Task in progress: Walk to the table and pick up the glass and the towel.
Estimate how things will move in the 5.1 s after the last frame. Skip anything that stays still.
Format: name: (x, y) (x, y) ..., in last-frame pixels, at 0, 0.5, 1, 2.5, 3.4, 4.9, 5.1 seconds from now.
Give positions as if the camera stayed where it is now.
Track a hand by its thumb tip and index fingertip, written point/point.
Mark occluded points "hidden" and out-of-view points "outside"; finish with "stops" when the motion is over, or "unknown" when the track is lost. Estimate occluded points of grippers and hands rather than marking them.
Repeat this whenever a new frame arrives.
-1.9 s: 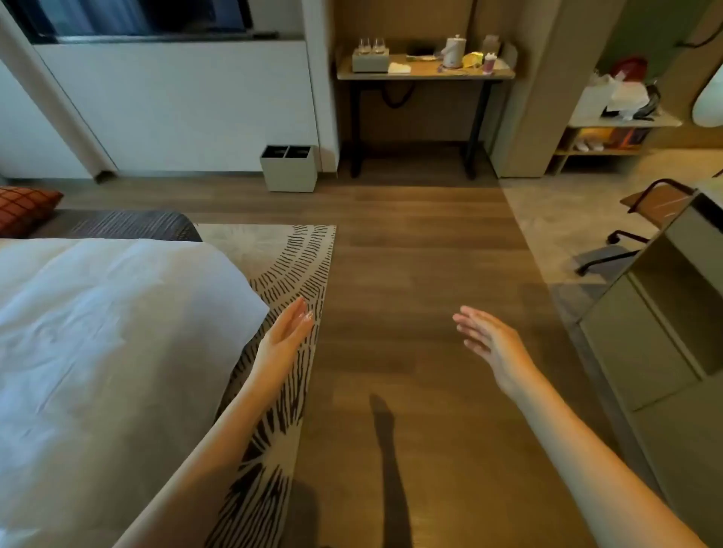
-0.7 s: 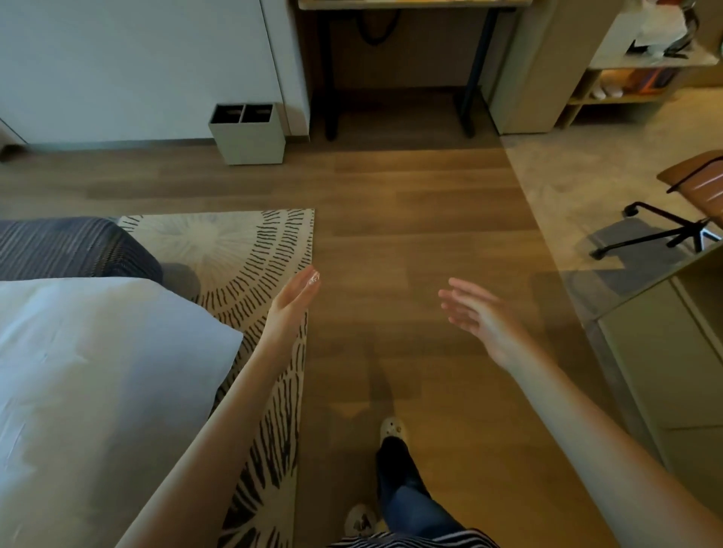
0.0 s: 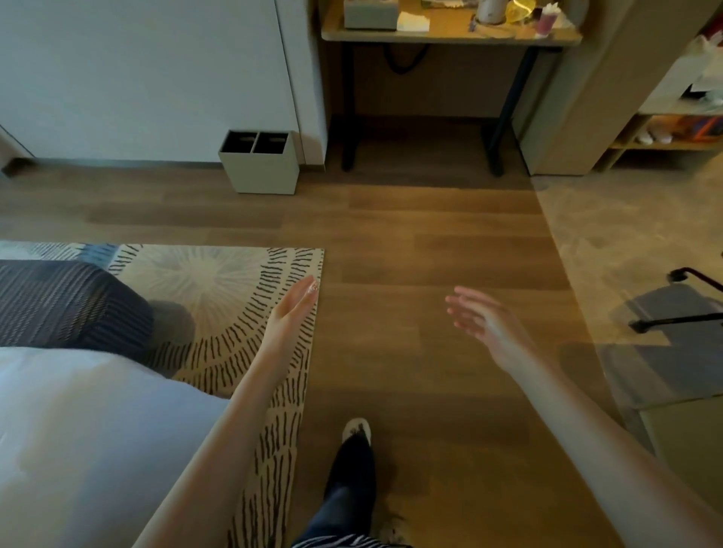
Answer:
left hand: (317, 279)/(315, 268) (338, 175)/(336, 176) (354, 110)/(358, 115) outside/(378, 8) outside outside outside
right hand: (458, 295)/(452, 285) (446, 202)/(441, 197) (445, 141)/(439, 138) (434, 5)/(429, 10) outside (415, 15)/(414, 12) (416, 21)/(416, 19)

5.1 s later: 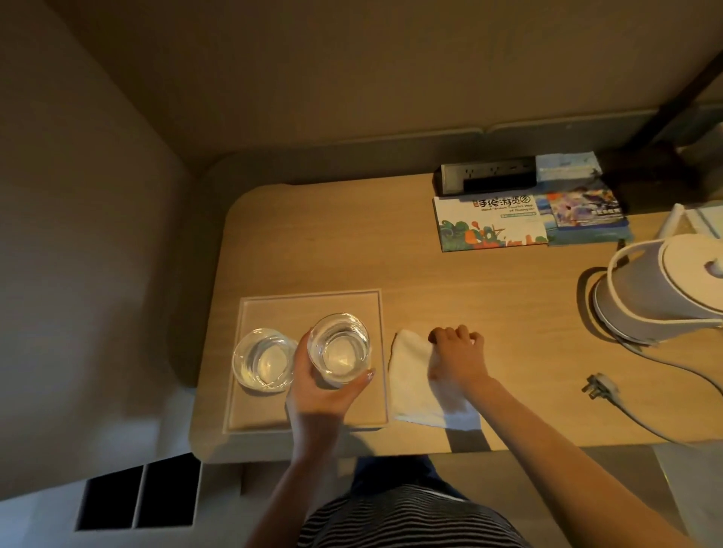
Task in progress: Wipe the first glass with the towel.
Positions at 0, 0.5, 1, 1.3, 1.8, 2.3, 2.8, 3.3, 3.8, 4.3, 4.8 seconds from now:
clear drinking glass: (340, 348) (371, 326) (376, 341) (376, 346) (366, 301) (362, 274) (359, 279) (369, 276) (349, 246) (358, 205) (353, 199)
small white towel: (427, 381) (447, 363) (424, 378) (425, 371) (408, 361) (411, 333) (429, 309) (440, 319) (424, 320) (433, 239) (434, 235)
left hand: (374, 374)/(329, 330) (369, 319)/(386, 318) (377, 331)/(391, 335) (366, 331)/(392, 331) (351, 312)/(382, 311) (349, 272)/(389, 280) (355, 286)/(374, 268) (323, 248)/(395, 258) (334, 244)/(392, 243) (326, 191)/(378, 198) (356, 194)/(393, 192)
right hand: (439, 365)/(436, 337) (424, 357)/(422, 320) (403, 357)/(394, 344) (409, 349)/(399, 330) (393, 349)/(378, 329) (386, 325)/(376, 304) (405, 276)/(397, 263) (406, 271)/(398, 256) (377, 287)/(359, 269) (399, 211)/(383, 191) (412, 181)/(390, 152)

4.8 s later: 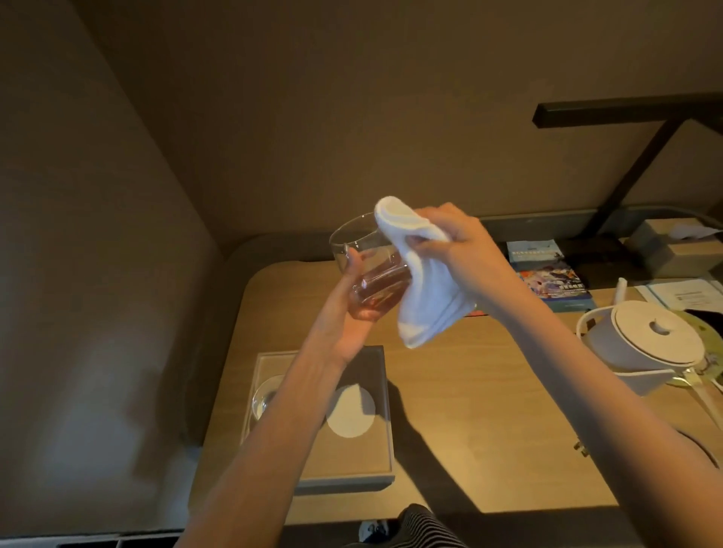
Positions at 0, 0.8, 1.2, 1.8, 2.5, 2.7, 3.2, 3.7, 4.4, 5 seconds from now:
clear drinking glass: (368, 259) (365, 235) (374, 222) (378, 209) (358, 193) (362, 192) (365, 214) (379, 203) (397, 191) (404, 198)
small white towel: (424, 275) (411, 286) (430, 247) (427, 210) (414, 209) (477, 173) (399, 228) (395, 228) (418, 223) (425, 227)
left hand: (373, 252)/(395, 256) (355, 232)/(371, 236) (349, 209)/(371, 211) (367, 215)/(377, 200) (337, 179)/(351, 174) (315, 164)/(357, 182) (347, 159)/(371, 190) (348, 156)/(363, 163) (367, 179)/(369, 158) (363, 155)/(376, 189)
right hand: (408, 246)/(394, 227) (388, 262)/(367, 250) (421, 212)/(402, 190) (431, 186)/(410, 158) (440, 179)/(420, 149) (477, 143)/(485, 122) (381, 278)/(378, 221) (381, 225)/(372, 214) (420, 223)/(401, 204) (409, 224)/(395, 221)

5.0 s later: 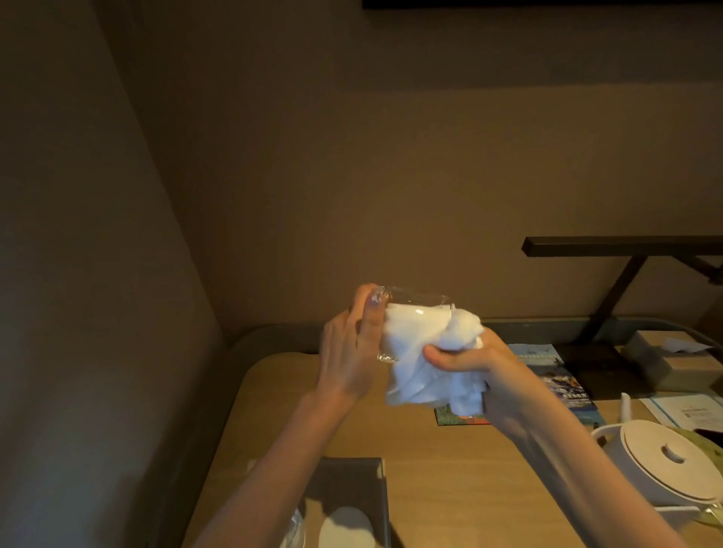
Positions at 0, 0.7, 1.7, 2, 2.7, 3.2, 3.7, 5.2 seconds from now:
clear drinking glass: (413, 323) (407, 336) (409, 328) (395, 320) (379, 329) (384, 345) (375, 293) (378, 306)
small white towel: (435, 357) (427, 356) (433, 359) (421, 334) (493, 332) (446, 346) (416, 413) (420, 410)
left hand: (381, 292)/(387, 308) (367, 297)/(390, 324) (379, 323)/(379, 269) (362, 275)/(385, 288) (345, 327)/(356, 303) (353, 308)/(395, 318) (333, 276)/(369, 283) (415, 367)/(368, 317)
right hand: (420, 355)/(407, 349) (410, 373)/(399, 346) (423, 325)/(410, 323) (394, 360)/(393, 342) (529, 286)/(514, 293) (440, 291)/(421, 313) (450, 339)/(412, 350) (441, 339)/(414, 346)

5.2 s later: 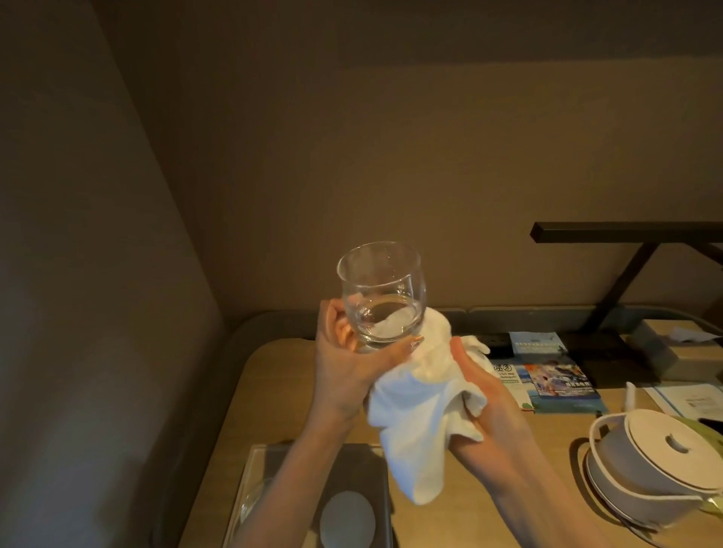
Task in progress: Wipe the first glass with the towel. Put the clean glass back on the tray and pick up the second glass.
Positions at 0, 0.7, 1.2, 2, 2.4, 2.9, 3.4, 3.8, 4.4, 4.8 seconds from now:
clear drinking glass: (383, 294) (381, 277) (391, 281) (372, 447) (371, 507) (355, 523) (349, 520) (349, 517) stops
small white towel: (425, 401) (434, 376) (418, 401) (418, 508) stops
left hand: (421, 357)/(372, 305) (421, 344)/(374, 294) (420, 346)/(371, 296) (378, 516)/(349, 443) outside/(344, 493) outside/(322, 505) outside/(312, 503) outside/(308, 500) outside/(308, 501) outside/(307, 500)
right hand: (448, 329)/(419, 336) (454, 313)/(431, 310) (447, 330)/(420, 323) (414, 515)/(395, 445) outside/(371, 475) outside/(356, 492) outside/(352, 487) outside/(353, 485) outside/(352, 487) outside/(347, 482)

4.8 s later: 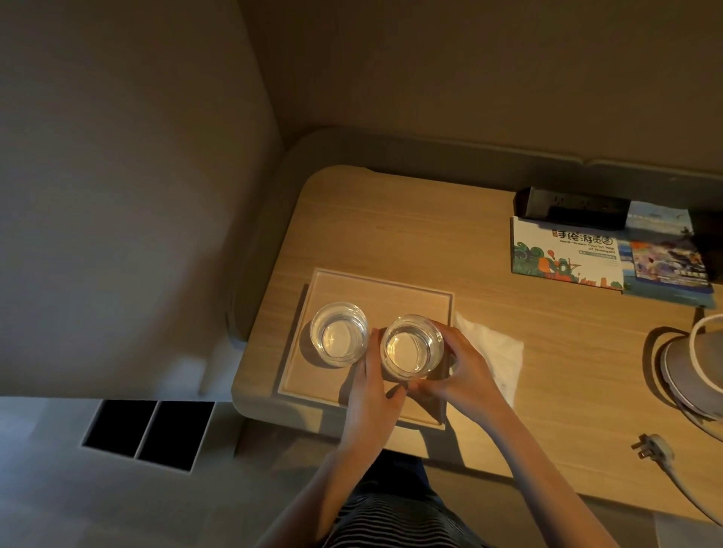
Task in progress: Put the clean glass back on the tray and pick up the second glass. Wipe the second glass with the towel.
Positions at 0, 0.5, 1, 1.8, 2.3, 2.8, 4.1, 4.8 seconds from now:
clear drinking glass: (340, 333) (340, 333) (343, 334) (374, 289) (466, 281) (536, 258) (538, 193) (577, 180)
small white towel: (495, 356) (495, 356) (495, 356) (483, 360) (537, 345) (657, 324) (638, 250) (721, 230)
left hand: (408, 384)/(374, 328) (368, 385)/(360, 378) (365, 377)/(328, 310) (404, 342)/(368, 274) (489, 323)/(461, 273) (541, 266)/(527, 264) (514, 186)/(540, 208) (625, 204)/(574, 184)
right hand: (405, 389)/(420, 323) (420, 386)/(423, 322) (444, 362)/(432, 326) (496, 344)/(517, 354) (552, 301)/(546, 291) (609, 307)/(601, 288) (601, 265)/(596, 208) (700, 198)/(684, 139)

